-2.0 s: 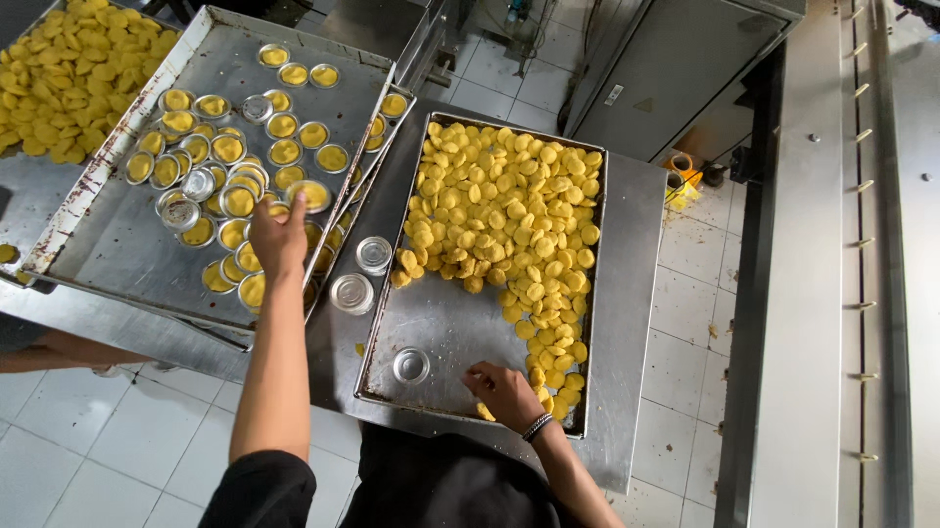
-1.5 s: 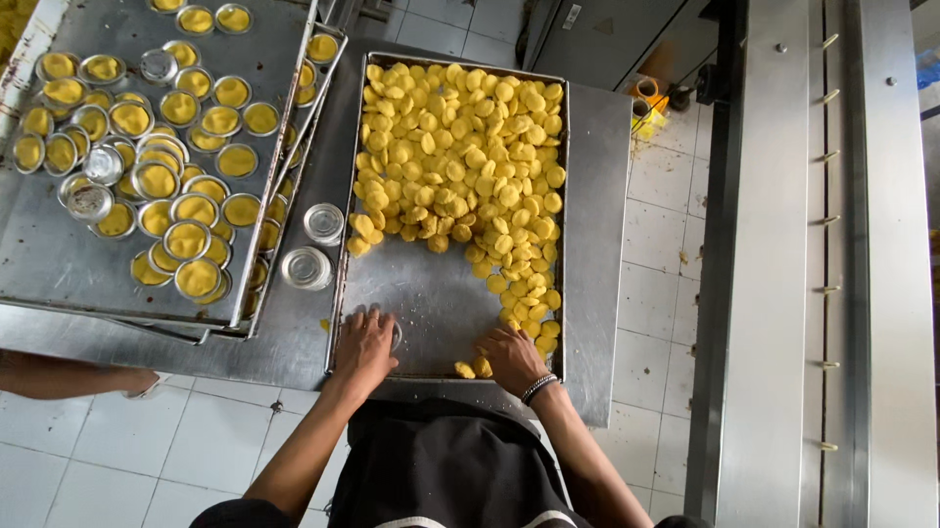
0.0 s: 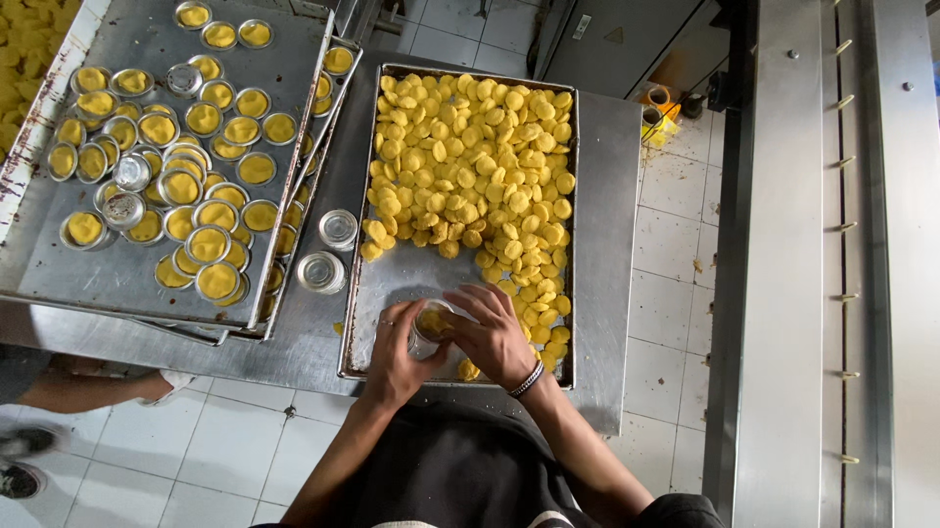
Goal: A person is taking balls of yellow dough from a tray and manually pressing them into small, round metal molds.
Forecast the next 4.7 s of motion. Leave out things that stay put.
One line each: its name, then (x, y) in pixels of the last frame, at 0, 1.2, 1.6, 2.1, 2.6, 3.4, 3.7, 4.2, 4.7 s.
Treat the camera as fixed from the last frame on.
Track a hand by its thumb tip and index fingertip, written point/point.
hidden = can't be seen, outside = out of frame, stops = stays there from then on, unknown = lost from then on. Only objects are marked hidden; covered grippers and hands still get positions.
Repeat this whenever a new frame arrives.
small round metal mold: (432, 321) (453, 328) (452, 321) (439, 326) (315, 239) (273, 139) stops
small round metal mold: hidden hidden hidden hidden (388, 339) (397, 330) (391, 322) (438, 324) (470, 319)
left hand: (448, 344)/(426, 299) (472, 351)/(438, 308) (463, 344)/(434, 303) (454, 343)/(417, 305) (342, 245)/(295, 224) (401, 356)/(394, 310) (403, 345)/(381, 304) (455, 346)/(436, 299) (483, 361)/(458, 292)
right hand: (450, 333)/(439, 316) (456, 311)/(453, 330) (423, 333)/(438, 328) (429, 315)/(427, 328) (452, 351)/(461, 367) (481, 378)/(463, 361) (456, 361)/(456, 354) (456, 336)/(444, 324) (457, 312)/(461, 320)

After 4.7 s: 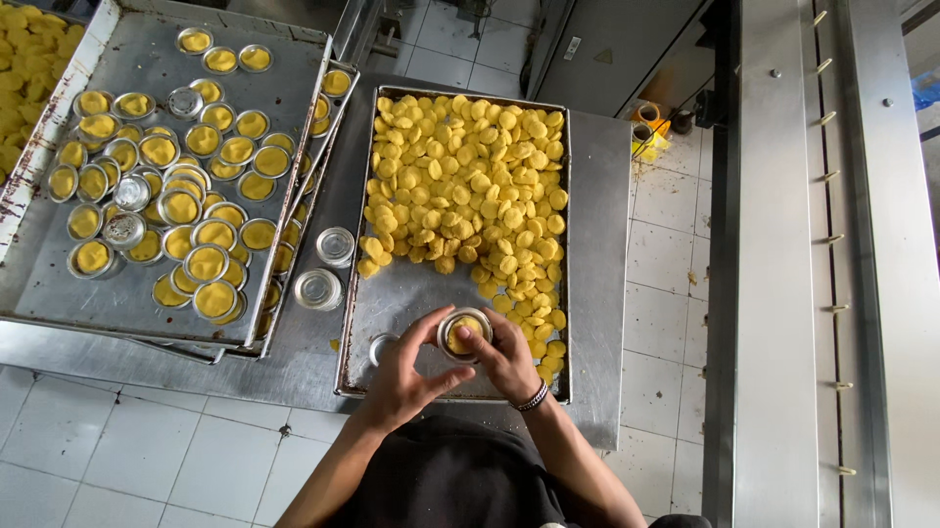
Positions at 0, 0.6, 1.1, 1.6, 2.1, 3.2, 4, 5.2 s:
small round metal mold: (464, 334) (440, 341) (440, 344) (316, 262) (220, 181) stops
small round metal mold: (385, 349) (385, 349) (385, 349) (385, 349) (391, 348) (427, 339) (433, 346) (276, 220)
left hand: (477, 376)/(453, 308) (430, 326)/(436, 318) (441, 366)/(435, 326) (311, 275)/(301, 263) (396, 350)/(389, 315) (433, 366)/(414, 298) (438, 355)/(430, 326) (271, 224)/(273, 235)
right hand: (452, 327)/(456, 335) (444, 326)/(440, 347) (436, 341)/(434, 347) (462, 342)/(445, 367) (507, 332)/(509, 329) (425, 359)/(435, 316) (442, 342)/(438, 327) (447, 350)/(446, 358)

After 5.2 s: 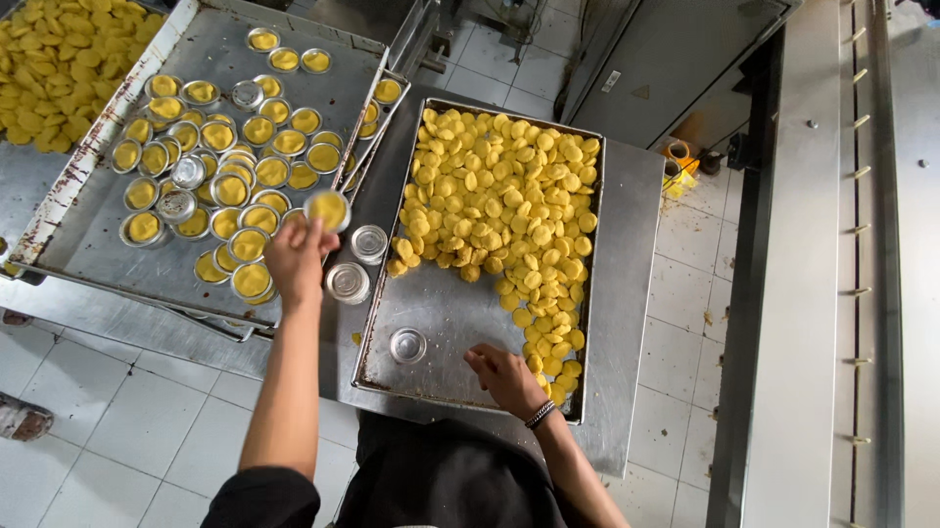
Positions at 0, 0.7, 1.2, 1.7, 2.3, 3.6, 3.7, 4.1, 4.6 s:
small round metal mold: (326, 211) (310, 172) stops
small round metal mold: (407, 346) (413, 353) (407, 338) (440, 329) (463, 329) (409, 321) (367, 285) (300, 181) (300, 181)
left hand: (320, 215)/(320, 225) (416, 370)/(413, 329) (414, 359)/(400, 309) (457, 345)/(435, 288) (477, 350)/(453, 293) (429, 339)/(390, 291) (393, 301)/(337, 258) (403, 289)/(387, 256) (421, 366)/(406, 321)
right hand: (469, 355)/(467, 363) (506, 304)/(503, 292) (495, 281)/(505, 278) (440, 335)/(439, 315) (460, 319)/(450, 324) (451, 343)/(447, 351) (457, 355)/(452, 364) (501, 323)/(505, 325) (490, 277)/(491, 268)

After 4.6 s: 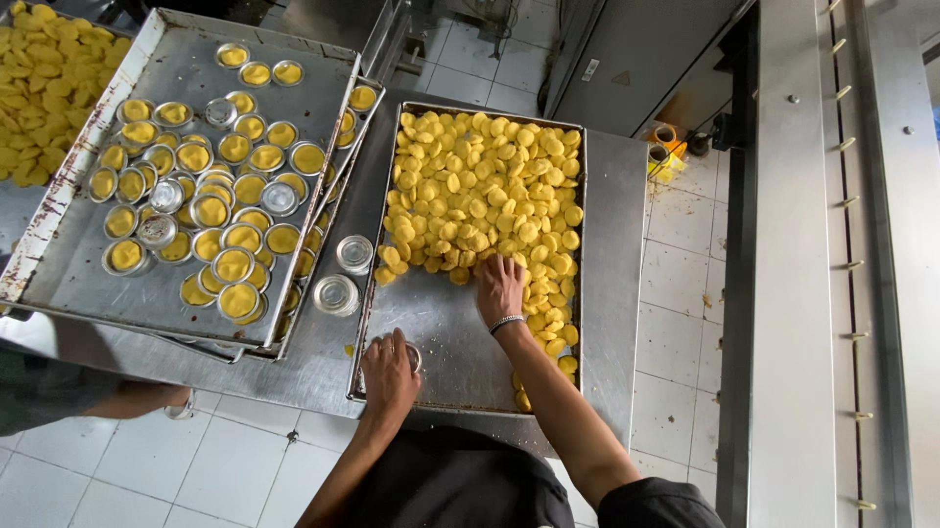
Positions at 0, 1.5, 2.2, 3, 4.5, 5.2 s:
small round metal mold: (405, 358) (447, 351) (227, 290) (163, 278) stops
stack of metal molds: (335, 295) (335, 295) (335, 295) (331, 283) (387, 338) (389, 329)
left hand: (416, 374)/(397, 330) (455, 363)/(446, 357) (220, 295)/(205, 290) (352, 300)/(350, 285) (431, 360)/(425, 312) (387, 348)/(383, 301)
right hand: (479, 279)/(479, 270) (454, 343)/(461, 370) (414, 354)/(413, 362) (422, 375)/(430, 375) (552, 382)/(553, 385) (489, 366)/(499, 375)

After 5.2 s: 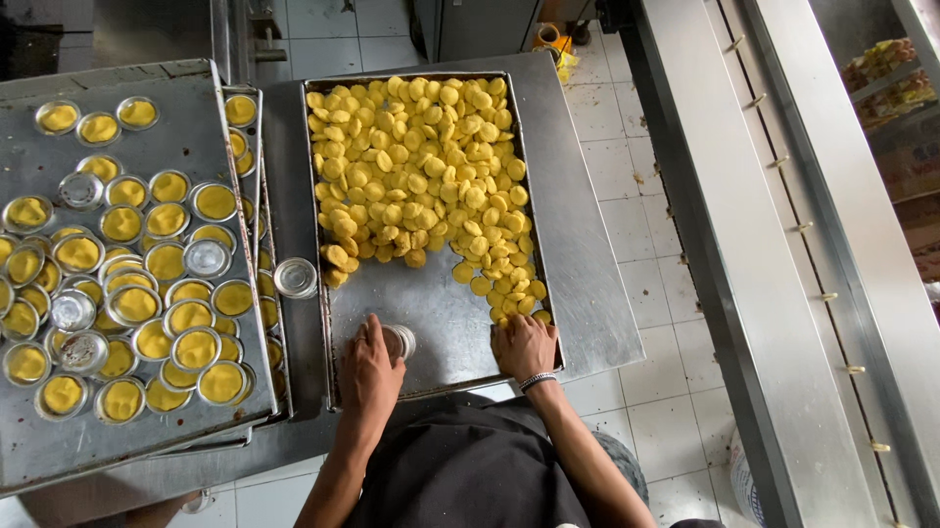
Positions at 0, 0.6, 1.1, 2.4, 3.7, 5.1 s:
stack of metal molds: (397, 343) (381, 350) (359, 359) (359, 359) (377, 349) (384, 346)
small round metal mold: hidden (417, 334) (399, 325) (199, 329) stops
left hand: (399, 359)/(372, 317) (424, 352)/(386, 303) (383, 344)/(382, 335) (203, 337)/(123, 344) (398, 363)/(373, 331) (394, 364)/(370, 329)
right hand: (495, 329)/(508, 331) (397, 343)/(392, 323) (383, 330)/(385, 306) (430, 343)/(426, 329) (436, 356)/(446, 335) (444, 363)/(454, 345)

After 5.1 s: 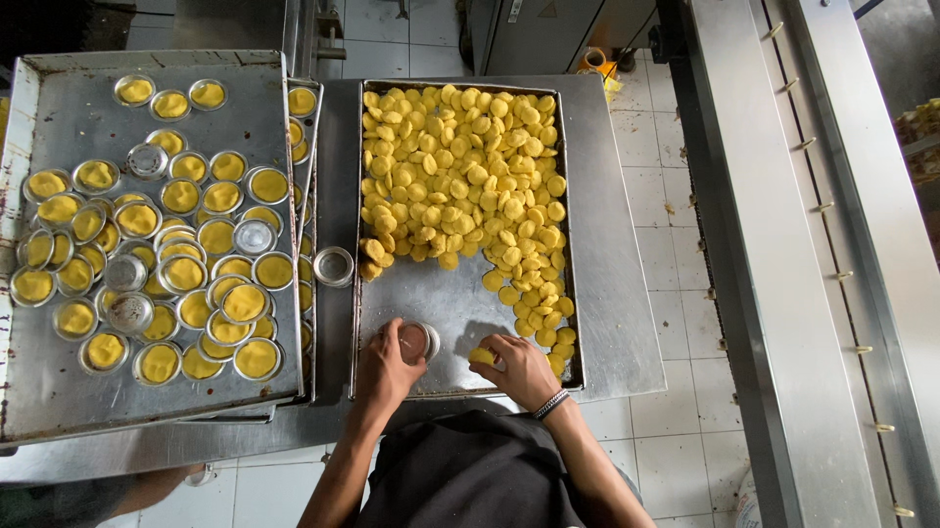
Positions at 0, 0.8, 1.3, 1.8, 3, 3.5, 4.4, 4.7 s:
stack of metal molds: (419, 342) (411, 343) hidden hidden (400, 352) (405, 345) (427, 344) (427, 344)
small round metal mold: (244, 302) (244, 302) (244, 302) (244, 302) (244, 302) (244, 302) (200, 236) (232, 235)
small round metal mold: hidden hidden (432, 340) (436, 347) (360, 334) (224, 325) (122, 231) (169, 263)
small round metal mold: hidden hidden hidden hidden hidden hidden (441, 331) (490, 337)
yellow dough ball: (482, 356) (474, 357) (443, 354) (434, 354) (360, 334) (224, 325) (122, 231) (169, 263)
left hand: (421, 362)/(402, 325) (421, 364)/(397, 319) (440, 368)/(419, 312) (447, 373)/(412, 310) (362, 347)/(361, 352) (273, 362)/(246, 334) (212, 232)/(146, 222) (273, 270)/(220, 254)
right hand: (472, 367)/(483, 350) (464, 369)/(475, 351) (440, 360)/(444, 346) (432, 341)/(457, 364) (423, 356)/(425, 367) (414, 377)/(399, 323) (431, 360)/(434, 313) (485, 363)/(483, 317)

